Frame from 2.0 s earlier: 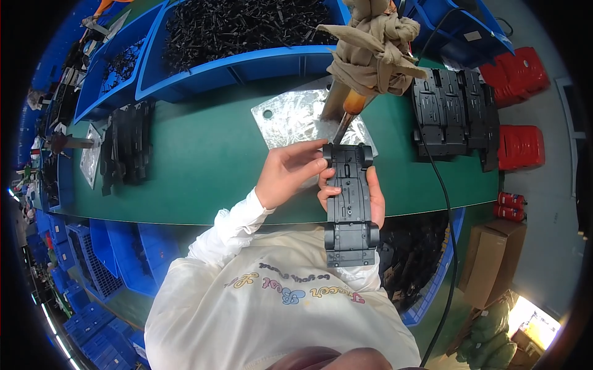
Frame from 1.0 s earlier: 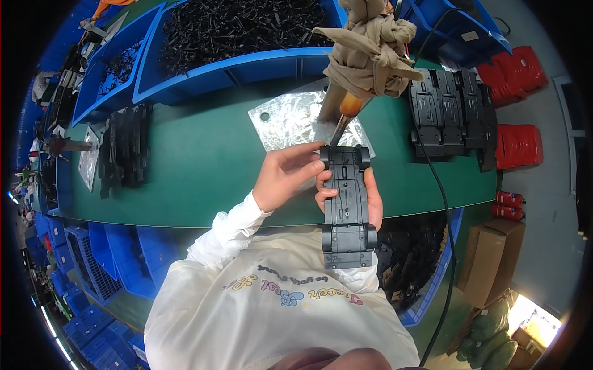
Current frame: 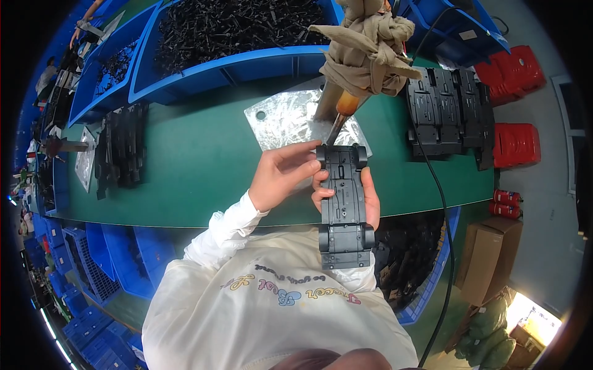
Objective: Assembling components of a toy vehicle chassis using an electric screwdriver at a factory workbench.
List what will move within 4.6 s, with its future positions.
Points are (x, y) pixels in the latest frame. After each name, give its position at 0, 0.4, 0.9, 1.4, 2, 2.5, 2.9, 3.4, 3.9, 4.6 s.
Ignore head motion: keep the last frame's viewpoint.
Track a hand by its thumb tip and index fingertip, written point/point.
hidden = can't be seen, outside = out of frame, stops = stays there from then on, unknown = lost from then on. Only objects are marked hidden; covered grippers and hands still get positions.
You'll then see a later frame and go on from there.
black toy car chassis: (345, 204) (345, 204) (344, 204) (338, 193) (339, 185) (341, 184) (341, 186) (347, 185) (339, 183) (340, 185)
left hand: (315, 165)/(318, 145) (314, 166)/(318, 146) (315, 165)/(316, 145) (314, 152)/(316, 138) (313, 144)/(316, 131) (313, 143)/(318, 128) (315, 143)/(318, 131) (318, 146)/(322, 132) (311, 141)/(315, 126) (312, 142)/(318, 129)
right hand: (366, 166)/(337, 154) (367, 166)/(337, 154) (366, 167)/(337, 153) (359, 159)/(331, 148) (361, 152)/(338, 141) (362, 150)/(339, 138) (364, 151)/(342, 140) (366, 153)/(341, 141) (361, 149)/(334, 136) (362, 151)/(339, 138)

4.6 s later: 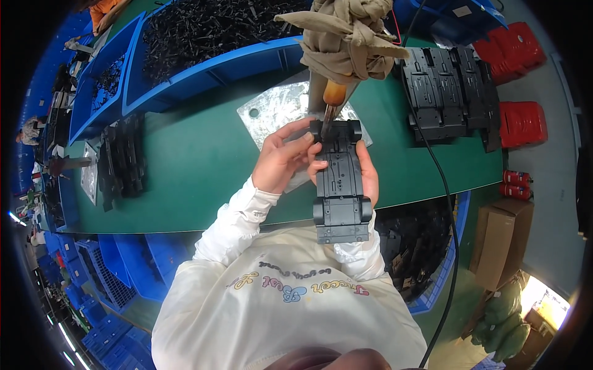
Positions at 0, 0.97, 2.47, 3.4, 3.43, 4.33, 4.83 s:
black toy car chassis: (340, 178) (340, 178) (342, 178) (343, 178) (342, 179) (326, 183) (319, 182)
left hand: (307, 135)/(313, 121) (308, 135)/(313, 121) (309, 135)/(314, 122) (309, 136)/(314, 123) (309, 135)/(313, 123) (294, 142)/(299, 131) (293, 140)/(295, 125)
right hand: (361, 140)/(336, 129) (362, 141)/(334, 130) (362, 140)/(335, 130) (362, 141)/(334, 130) (362, 141)/(334, 130) (347, 149)/(313, 142) (337, 153)/(310, 152)

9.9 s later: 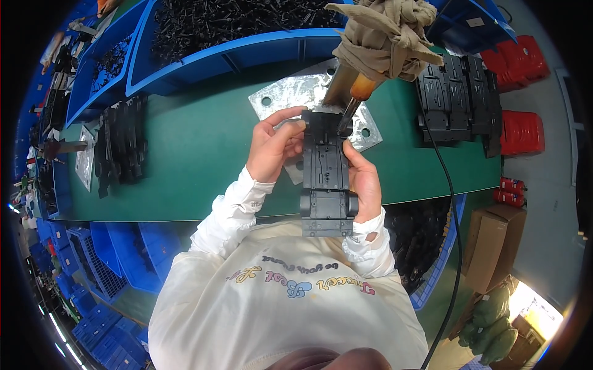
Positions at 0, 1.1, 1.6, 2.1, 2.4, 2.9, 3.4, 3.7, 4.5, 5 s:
black toy car chassis: (327, 171) (325, 171) (325, 169) (324, 170) (324, 171) (320, 188) (299, 221) (294, 300) (310, 280) (281, 273)
left hand: (300, 124)/(305, 112) (300, 126)/(304, 113) (300, 123)/(305, 112) (298, 123)/(304, 110) (300, 124)/(304, 112) (295, 145)/(296, 133) (257, 207)/(249, 152) (243, 326)/(200, 270) (259, 309)/(241, 255) (233, 299)/(201, 224)
right hand: (347, 141)/(328, 139) (345, 143)/(324, 141) (345, 141)/(328, 139) (345, 141)/(327, 138) (345, 142)/(328, 139) (336, 162)/(315, 162) (328, 200)/(300, 192) (325, 286)/(293, 268) (354, 268)/(344, 215) (320, 264)/(285, 237)

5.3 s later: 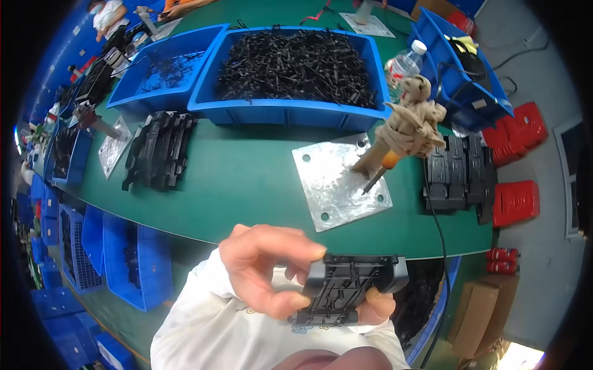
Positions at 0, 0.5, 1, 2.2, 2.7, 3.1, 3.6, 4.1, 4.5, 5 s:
black toy car chassis: (340, 290) (319, 236) (328, 249) (300, 262) (308, 289) (318, 284) (324, 291) (306, 283) (332, 278) (313, 236)
left hand: (305, 298)/(310, 246) (300, 203)/(302, 181) (295, 239)/(296, 195) (255, 266)/(245, 209) (251, 308)/(246, 244) (263, 306)/(264, 245) (268, 312)/(267, 250) (261, 303)/(246, 246) (284, 299)/(281, 244) (283, 221)/(282, 181)
right hand: (362, 296)/(352, 263) (338, 216)/(319, 210) (348, 244)/(342, 231) (329, 260)/(327, 261) (332, 290)/(317, 275) (347, 293)/(326, 269) (339, 292)/(324, 270) (337, 291)/(312, 274) (360, 288)/(349, 248) (342, 220)/(329, 209)

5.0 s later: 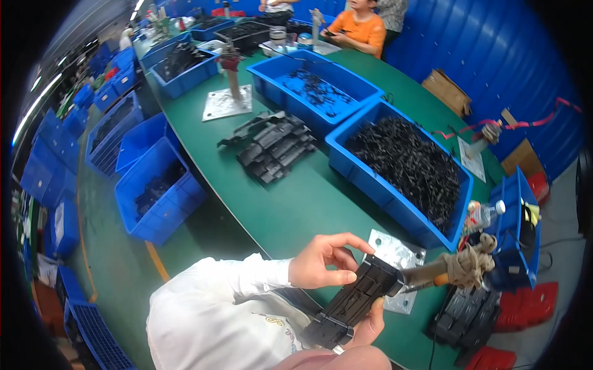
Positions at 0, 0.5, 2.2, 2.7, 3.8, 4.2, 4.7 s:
left hand: (352, 276)/(370, 249) (340, 268)/(357, 240) unknown
right hand: (377, 300)/(372, 287) (376, 288)/(367, 271) stops

